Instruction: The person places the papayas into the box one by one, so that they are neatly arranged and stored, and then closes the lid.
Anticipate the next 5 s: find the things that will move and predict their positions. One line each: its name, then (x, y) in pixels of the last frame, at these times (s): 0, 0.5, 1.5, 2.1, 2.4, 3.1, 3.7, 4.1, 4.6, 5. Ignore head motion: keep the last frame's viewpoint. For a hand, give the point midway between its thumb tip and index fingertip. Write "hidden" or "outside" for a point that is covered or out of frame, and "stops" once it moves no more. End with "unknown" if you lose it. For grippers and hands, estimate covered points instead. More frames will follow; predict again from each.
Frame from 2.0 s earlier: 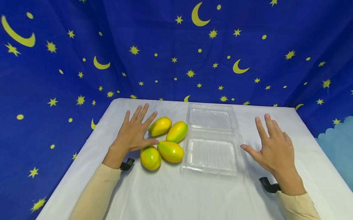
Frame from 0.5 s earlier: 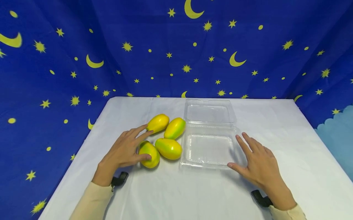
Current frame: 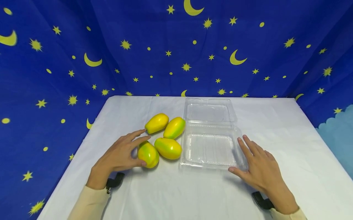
yellow-green papaya: (148, 155) (148, 155) (149, 156) (147, 154) (147, 153) (145, 151) (147, 147) (157, 143) (175, 138) (192, 142)
left hand: (148, 150) (147, 155) (149, 156) (148, 155) (147, 154) (145, 151) (148, 147) (158, 144) (177, 139) (194, 143)

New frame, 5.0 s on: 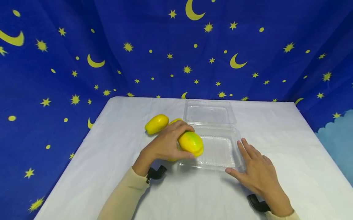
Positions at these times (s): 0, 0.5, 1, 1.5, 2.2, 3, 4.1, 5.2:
yellow-green papaya: (191, 143) (207, 148) (216, 150) (225, 154) (229, 155) (227, 156) (222, 157) (222, 157)
left hand: (193, 144) (209, 150) (218, 149) (226, 154) (230, 154) (227, 156) (220, 142) (161, 115)

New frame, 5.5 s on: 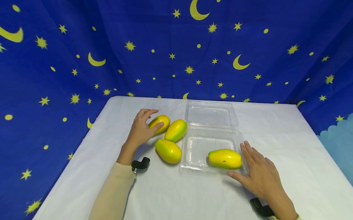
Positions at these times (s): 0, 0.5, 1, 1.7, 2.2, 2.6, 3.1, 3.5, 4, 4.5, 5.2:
mostly yellow papaya: (159, 124) (159, 124) (159, 124) (160, 124) (158, 122) (159, 119) (166, 116) (178, 117) (196, 121) (212, 128) (220, 135)
left hand: (160, 117) (157, 120) (157, 122) (158, 124) (155, 122) (156, 118) (163, 115) (175, 117) (194, 122) (209, 129) (218, 135)

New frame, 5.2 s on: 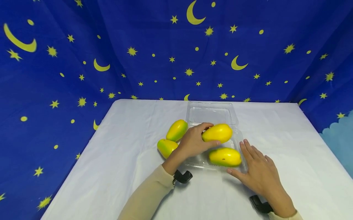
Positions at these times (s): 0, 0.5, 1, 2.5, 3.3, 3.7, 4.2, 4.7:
mostly yellow papaya: (217, 133) (222, 136) (223, 138) stops

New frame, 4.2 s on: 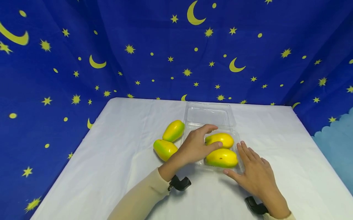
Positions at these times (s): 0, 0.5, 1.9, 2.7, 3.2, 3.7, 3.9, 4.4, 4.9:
left hand: (219, 135) (210, 132) (164, 143) (163, 148) stops

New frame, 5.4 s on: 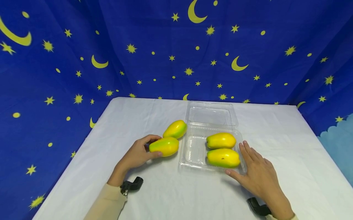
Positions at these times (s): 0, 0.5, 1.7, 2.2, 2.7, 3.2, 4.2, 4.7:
yellow-green papaya: (164, 147) (163, 142) (189, 131) (196, 130) (202, 131) stops
left hand: (161, 146) (159, 141) (186, 130) (193, 129) (199, 131) stops

